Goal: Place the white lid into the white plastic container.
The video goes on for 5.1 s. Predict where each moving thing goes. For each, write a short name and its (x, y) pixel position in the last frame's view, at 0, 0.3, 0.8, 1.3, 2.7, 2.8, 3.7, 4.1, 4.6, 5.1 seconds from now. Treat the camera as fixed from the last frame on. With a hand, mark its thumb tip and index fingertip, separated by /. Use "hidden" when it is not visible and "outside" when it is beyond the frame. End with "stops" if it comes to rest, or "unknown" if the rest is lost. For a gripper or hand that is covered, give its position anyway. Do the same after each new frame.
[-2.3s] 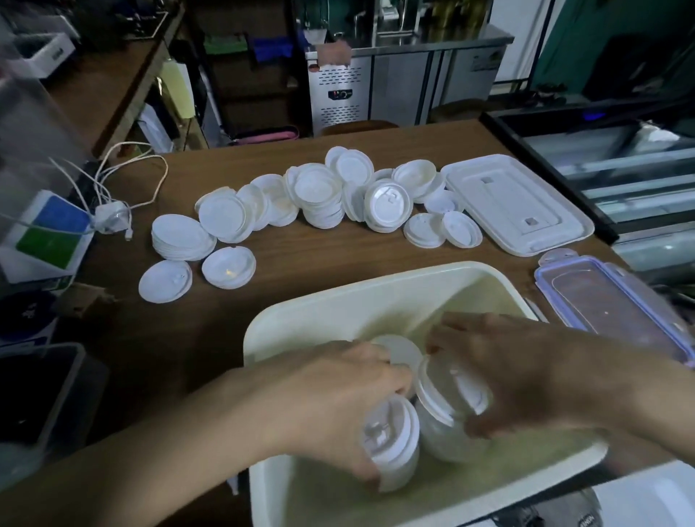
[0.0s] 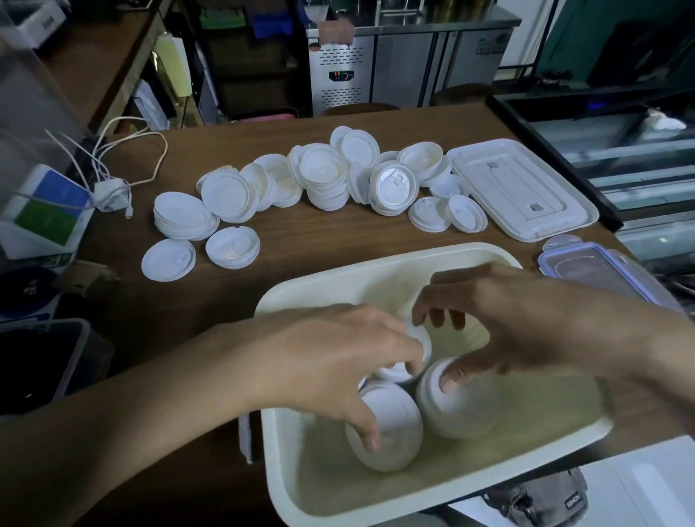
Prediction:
white plastic container: (429, 380) (429, 380) (429, 380) (429, 380) (429, 380) (429, 380) (429, 380) (429, 380) (425, 370) (420, 359)
small stack of white lids: (232, 244) (232, 244) (232, 244) (235, 239) (358, 284) (371, 309) (389, 421) (391, 425) (384, 410) (381, 401)
small stack of white lids: hidden hidden hidden hidden (413, 265) (426, 281) (460, 386) (453, 391) (450, 386) (446, 386)
left hand: (395, 435)/(422, 365) (367, 327)/(370, 280) (245, 232)/(229, 220) (257, 252)/(222, 226) (374, 334)/(370, 241) (386, 363)/(397, 267) (382, 477)/(418, 397) (380, 456)/(415, 398) (368, 440)/(402, 384) (368, 427)/(399, 378)
right hand: (437, 393)/(410, 323) (399, 299)/(389, 255) (301, 214)/(297, 197) (271, 253)/(264, 228) (428, 314)/(396, 233) (446, 335)/(410, 253) (489, 451)/(425, 364) (487, 445)/(427, 372) (477, 440)/(432, 361) (458, 434)/(431, 357)

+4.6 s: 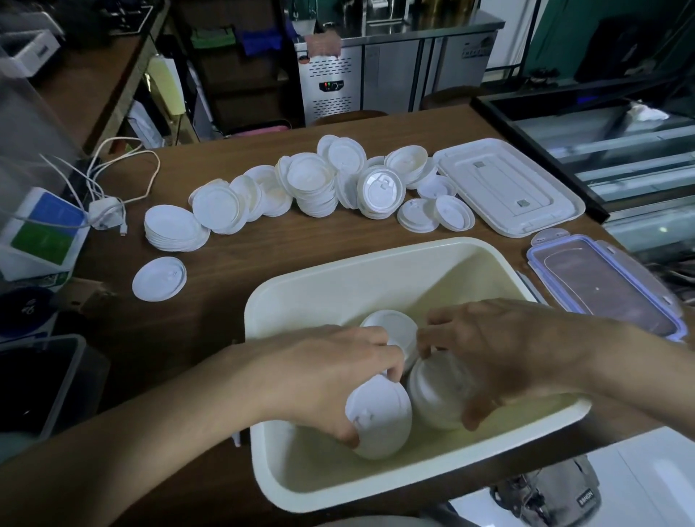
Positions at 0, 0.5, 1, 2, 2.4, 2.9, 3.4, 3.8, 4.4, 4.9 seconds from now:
white plastic container: (413, 367) (411, 358) (393, 353) (377, 344) stops
small stack of white lids: (379, 411) (376, 402) (361, 401) (332, 400) stops
small stack of white lids: (443, 384) (439, 384) (423, 383) (408, 380) stops
small stack of white lids: (173, 224) (173, 224) (173, 224) (173, 224) (173, 224) (179, 224) (186, 226) (213, 226) (225, 199) (257, 251)
small stack of white lids: (217, 208) (217, 208) (217, 208) (217, 208) (217, 208) (213, 206) (221, 201) (257, 194) (294, 179) (335, 246)
left hand: (359, 440)/(391, 383) (359, 427)/(389, 377) (345, 423)/(371, 369) (259, 293)/(256, 268) (187, 249)/(169, 219) (199, 244)/(153, 198) (209, 244)/(182, 212) (233, 251)/(212, 206) (241, 240)/(212, 139) (278, 305)/(269, 189)
right hand: (466, 434)/(421, 359) (448, 429)/(419, 355) (427, 427)/(406, 352) (300, 294)/(306, 263) (234, 239)/(223, 205) (220, 229)/(204, 177) (222, 225)/(209, 176) (263, 222)/(250, 165) (299, 220)/(280, 150) (338, 292)/(313, 213)

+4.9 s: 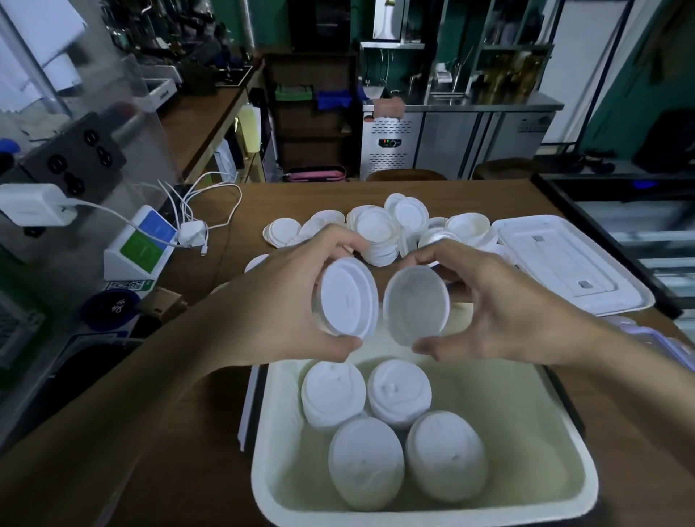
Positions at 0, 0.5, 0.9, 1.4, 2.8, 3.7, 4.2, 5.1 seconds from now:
small stack of white lids: (347, 299) (342, 387) (341, 390) (343, 395) (338, 380) stops
small stack of white lids: (416, 305) (402, 375) (397, 385) (395, 389) (398, 383) (398, 383) (398, 383) hidden
small stack of white lids: (307, 297) (307, 297) (307, 297) (307, 297) (310, 297) (321, 239) (359, 251) (355, 404)
small stack of white lids: hidden hidden hidden hidden hidden (341, 239) (396, 250) (405, 377)
left hand: (361, 352)/(370, 248) (338, 425)/(334, 370) (337, 419)/(345, 370) (342, 414)/(337, 378) (310, 313)/(308, 286) (329, 272)/(323, 219) (364, 292)/(369, 220) (350, 451)/(378, 381)
right hand: (416, 350)/(402, 272) (404, 409)/(385, 339) (393, 412)/(385, 356) (395, 425)/(388, 366) (342, 307)/(324, 268) (338, 270)/(333, 223) (390, 286)/(381, 221) (403, 410)/(384, 341)

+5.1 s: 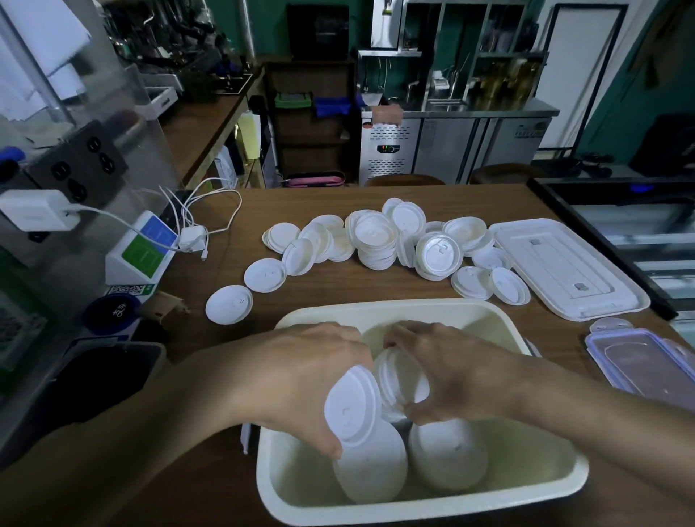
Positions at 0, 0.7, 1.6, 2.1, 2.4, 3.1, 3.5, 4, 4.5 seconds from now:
small stack of white lids: (353, 404) (334, 404) (375, 447) (376, 455) (380, 459) (382, 460) (381, 456) (375, 451) (375, 451)
left hand: (348, 450)/(375, 381) (340, 447)/(368, 367) (386, 484)/(385, 419) (363, 469)/(395, 416) (381, 444)/(407, 423) (368, 478)/(402, 433) (373, 487)/(412, 427) (366, 375)/(379, 335) (263, 294)/(260, 273)
right hand: (401, 410)/(382, 343) (394, 411)/(377, 358) (392, 414)/(385, 369) (396, 414)/(382, 366) (411, 405)/(380, 359) (411, 405)/(382, 362) (410, 412)/(386, 368) (399, 351)/(381, 313) (319, 283)/(310, 255)

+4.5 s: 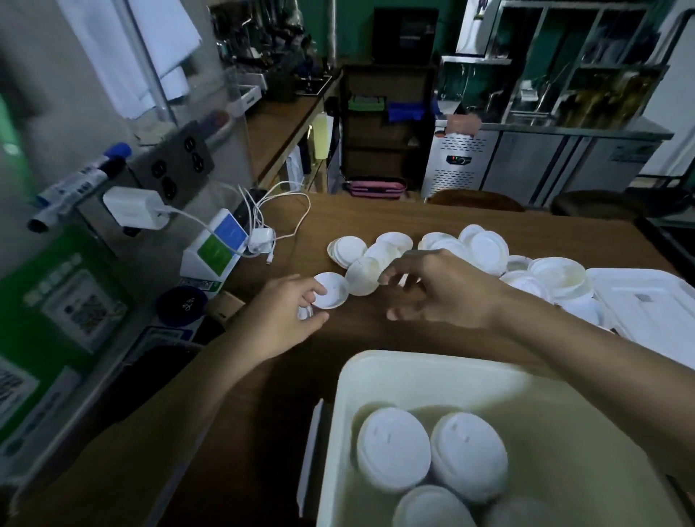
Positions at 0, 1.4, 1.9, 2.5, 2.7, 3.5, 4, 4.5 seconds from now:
white cup lid: (303, 312) (395, 297) (444, 365) (415, 431) (402, 443) (394, 444) (393, 448) (384, 446)
white cup lid: (329, 290) (434, 280) (525, 375) (534, 510) outside outside outside outside
left hand: (327, 316)/(326, 292) (419, 343)/(426, 263) (448, 429)/(484, 329) (413, 487)/(447, 415) (405, 485)/(420, 422) (405, 485)/(424, 422) (401, 484)/(427, 426) (455, 370)/(452, 343)
right hand: (389, 318)/(383, 285) (432, 329)/(422, 242) (526, 425)/(512, 338) outside/(500, 462) outside/(505, 492) outside/(497, 493) outside/(491, 493) (500, 375)/(502, 338)

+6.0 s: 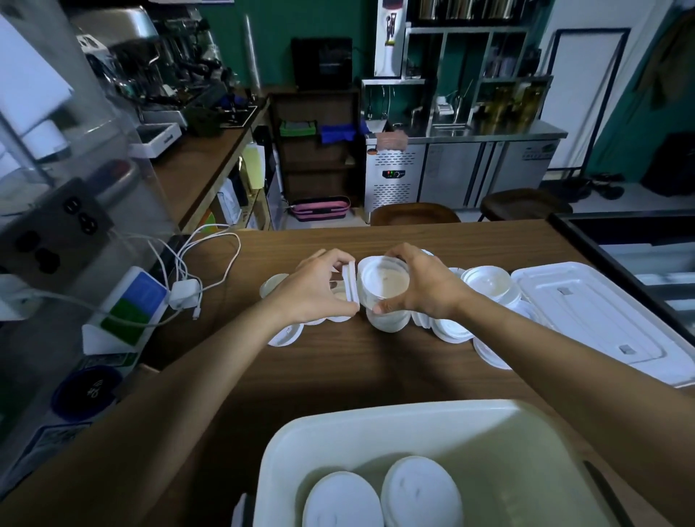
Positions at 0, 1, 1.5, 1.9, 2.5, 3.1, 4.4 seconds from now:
small stack of white lids: (350, 283) (390, 393) outside outside outside outside outside
small stack of white lids: (383, 280) (429, 368) (466, 471) outside outside outside outside
left hand: (357, 309)/(356, 266) (404, 443)/(397, 342) outside/(414, 466) outside outside outside (380, 356)/(384, 342)
right hand: (375, 309)/(389, 256) (420, 440)/(408, 341) outside/(441, 433) outside/(465, 521) outside outside (428, 352)/(425, 323)

